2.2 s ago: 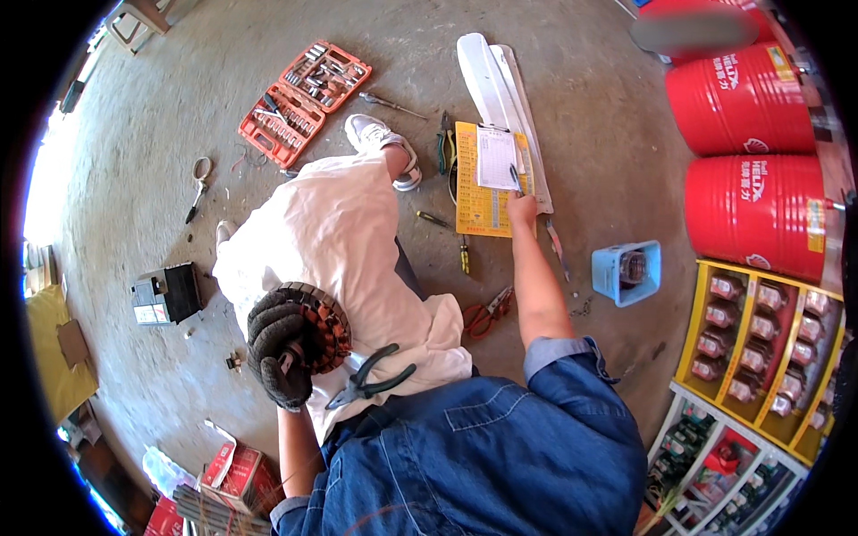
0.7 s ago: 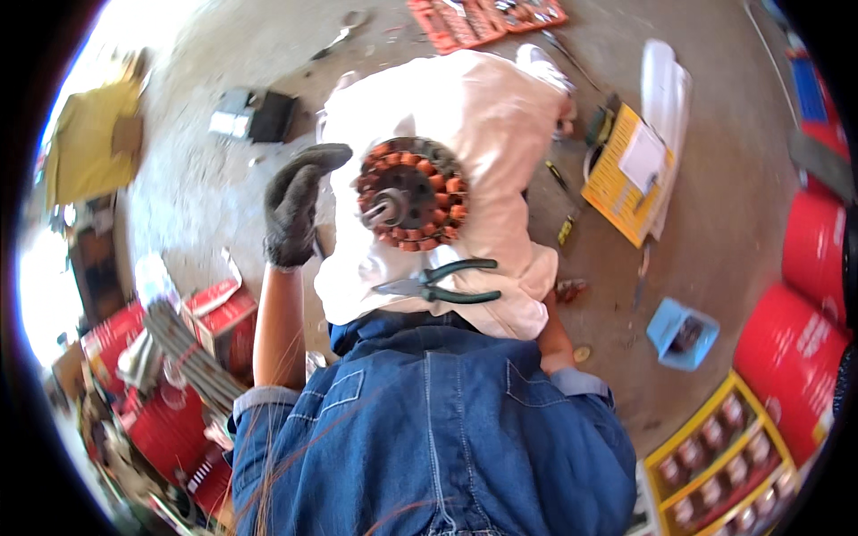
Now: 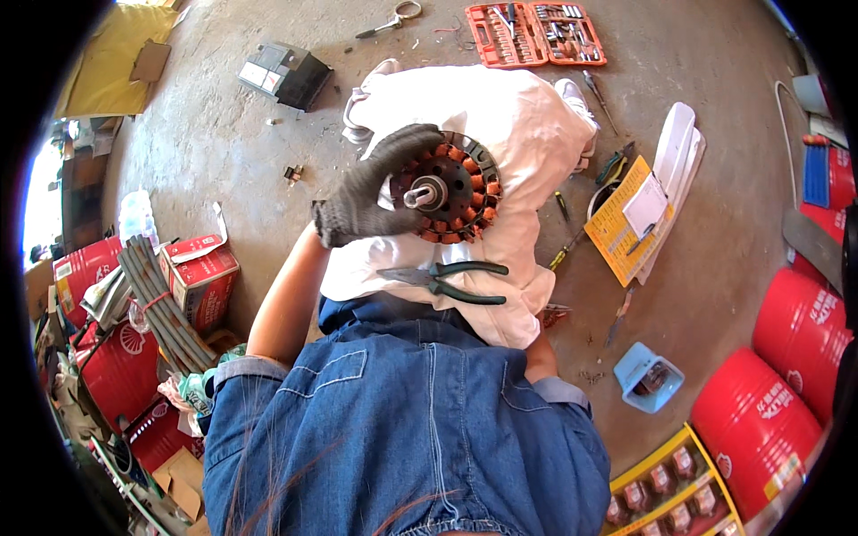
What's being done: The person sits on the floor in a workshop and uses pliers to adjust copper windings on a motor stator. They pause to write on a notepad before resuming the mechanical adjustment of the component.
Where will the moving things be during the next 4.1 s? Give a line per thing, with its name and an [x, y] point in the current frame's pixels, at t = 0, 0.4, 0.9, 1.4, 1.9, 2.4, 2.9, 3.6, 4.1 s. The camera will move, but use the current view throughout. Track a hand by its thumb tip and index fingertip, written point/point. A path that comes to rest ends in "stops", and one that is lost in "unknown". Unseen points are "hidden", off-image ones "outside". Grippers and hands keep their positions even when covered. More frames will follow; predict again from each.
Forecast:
motor stator with copper windings: [446, 188] [453, 190] [457, 187] stops
green-handled needle-nose pliers: [437, 279] [437, 279] [437, 279] [443, 275] [502, 323] [497, 309] [493, 294] [480, 292] [481, 295]
left hand: [426, 217]/[435, 136] [458, 204]/[458, 141] [467, 190]/[467, 135] [473, 192]/[476, 136] [475, 198]/[477, 137] [475, 201]/[475, 139] [472, 199]/[473, 136] [468, 192]/[471, 135] [470, 191]/[473, 135]
right hand: [520, 269]/[527, 272] [531, 261]/[537, 264] [490, 289]/[512, 276] [468, 305]/[484, 285] [515, 367]/[501, 353] [520, 351]/[501, 353] [521, 332]/[491, 328] [494, 316]/[482, 326] [483, 318]/[473, 324]

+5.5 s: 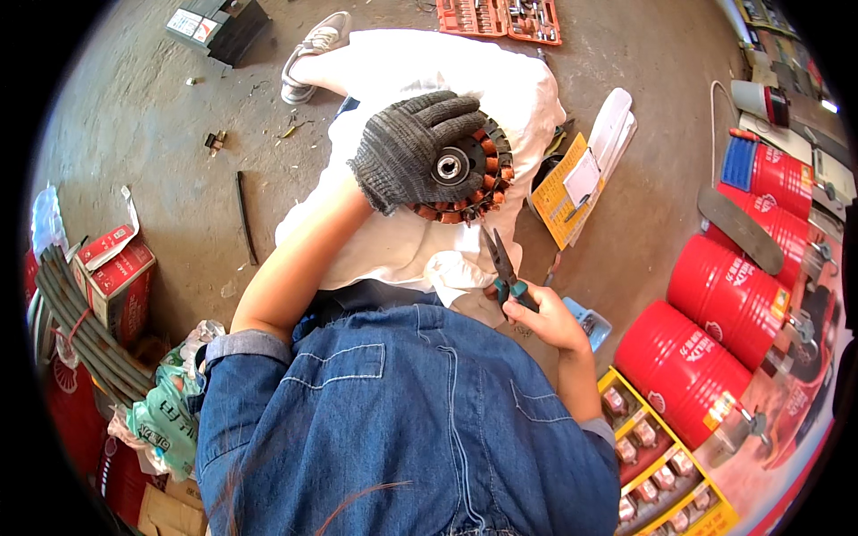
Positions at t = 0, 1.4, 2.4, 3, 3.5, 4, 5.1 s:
green-handled needle-nose pliers: [508, 277] [500, 251] [487, 264] [500, 253] [498, 253] [495, 273] [511, 278]
right hand: [504, 306]/[493, 295] [495, 273]/[488, 278] [485, 286]/[460, 287] [489, 275]/[491, 288] [497, 274]/[495, 290] [497, 298]/[467, 299] [515, 306]/[486, 319]

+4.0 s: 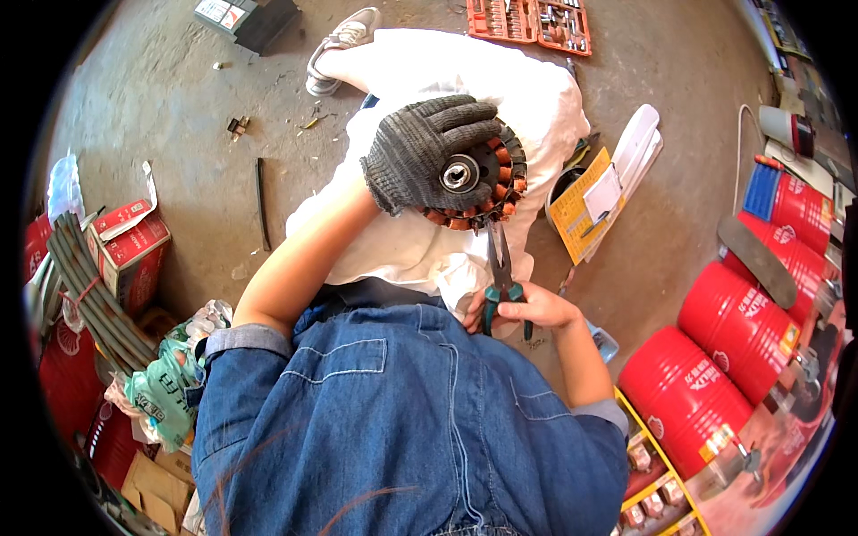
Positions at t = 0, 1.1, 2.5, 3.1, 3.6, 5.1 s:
green-handled needle-nose pliers: [503, 283] [518, 289] [517, 266] [522, 265] [521, 266] [545, 262]
right hand: [501, 309]/[472, 306] [519, 319]/[489, 328] [529, 280]/[501, 317] [538, 272]/[533, 311] [521, 284]/[516, 313] [538, 282]/[546, 284]

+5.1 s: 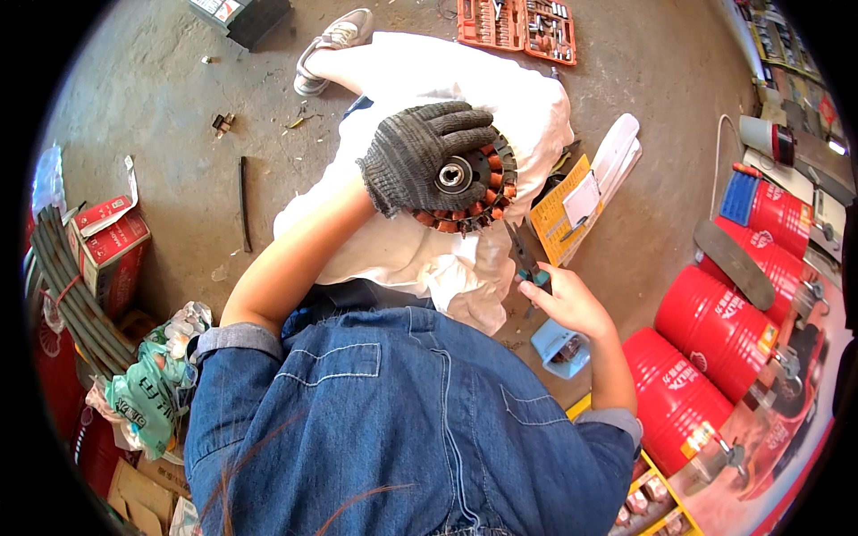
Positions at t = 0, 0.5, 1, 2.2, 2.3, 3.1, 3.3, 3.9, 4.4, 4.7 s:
right hand: [522, 284]/[528, 287] [531, 282]/[540, 274] [527, 271]/[537, 278] [517, 274]/[509, 279] [523, 275]/[514, 278] [519, 275]/[536, 291] [518, 276]/[532, 295] [518, 282]/[513, 299] [523, 292]/[522, 290] [535, 280]/[547, 277]

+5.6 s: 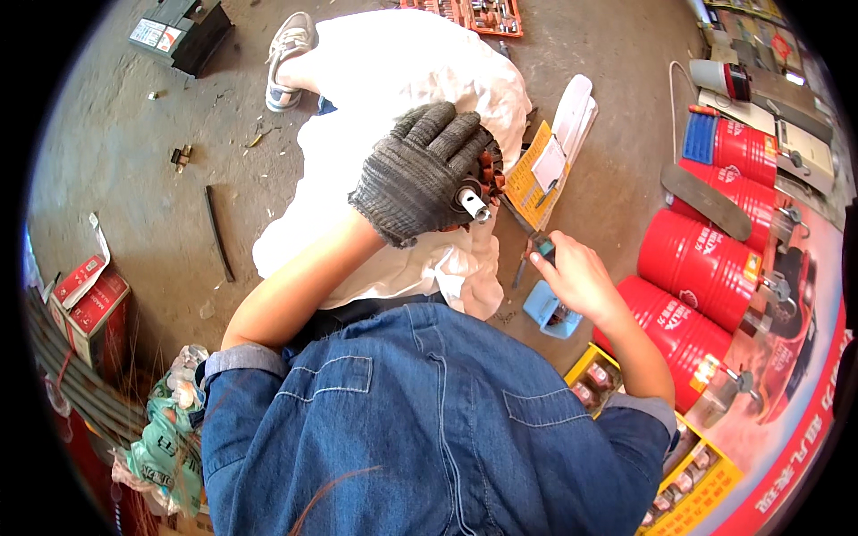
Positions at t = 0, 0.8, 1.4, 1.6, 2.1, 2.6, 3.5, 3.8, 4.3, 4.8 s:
motor stator with copper windings: [464, 181] [461, 181] [428, 167] [416, 161] [380, 140] [383, 123] [383, 132] [399, 136] [394, 132] [381, 123]
green-handled needle-nose pliers: [536, 237] [541, 261] [508, 245] [495, 256] [467, 250] [446, 223] [462, 230] [454, 231] [449, 229] [445, 235]
left hand: [462, 198]/[485, 136] [460, 189]/[478, 132] [431, 163]/[440, 117] [423, 149]/[427, 108] [390, 83]/[401, 86] [401, 74]/[413, 87] [387, 75]/[410, 91] [422, 81]/[422, 97] [418, 77]/[415, 95] [380, 80]/[411, 88]
right hand: [536, 257]/[555, 254] [532, 276]/[516, 278] [508, 272]/[487, 263] [495, 284]/[479, 271] [473, 281]/[461, 262] [450, 257]/[443, 229] [462, 258]/[466, 240] [453, 257]/[464, 237] [450, 253]/[448, 239] [441, 268]/[429, 273]

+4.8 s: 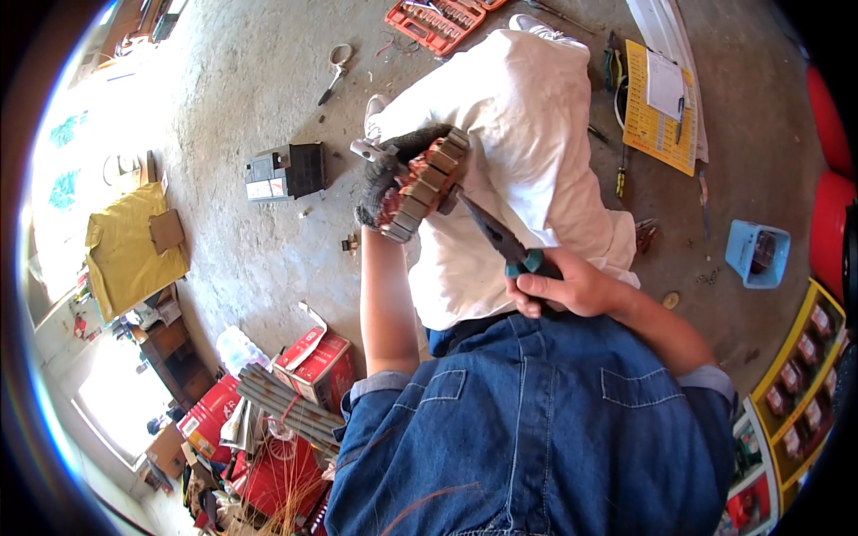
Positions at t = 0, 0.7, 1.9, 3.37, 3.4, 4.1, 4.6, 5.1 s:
motor stator with copper windings: [421, 184] [398, 182] [408, 186] [413, 186] [414, 186] [423, 185] [433, 190] [431, 191]
green-handled needle-nose pliers: [515, 252] [488, 239] [492, 226] [517, 248] [511, 248] [498, 250] [519, 244] [518, 242]
left hand: [390, 159]/[428, 138] [368, 181]/[397, 152] [372, 171]/[398, 145] [383, 159]/[411, 141] [381, 161]/[408, 143] [382, 158]/[414, 147] [389, 157]/[416, 134] [386, 162]/[413, 137]
right hand: [514, 288]/[514, 292] [497, 273]/[481, 256] [497, 256]/[501, 248] [524, 286]/[503, 253] [519, 287]/[500, 257] [503, 281]/[496, 253] [528, 279]/[533, 250] [527, 271]/[529, 249]

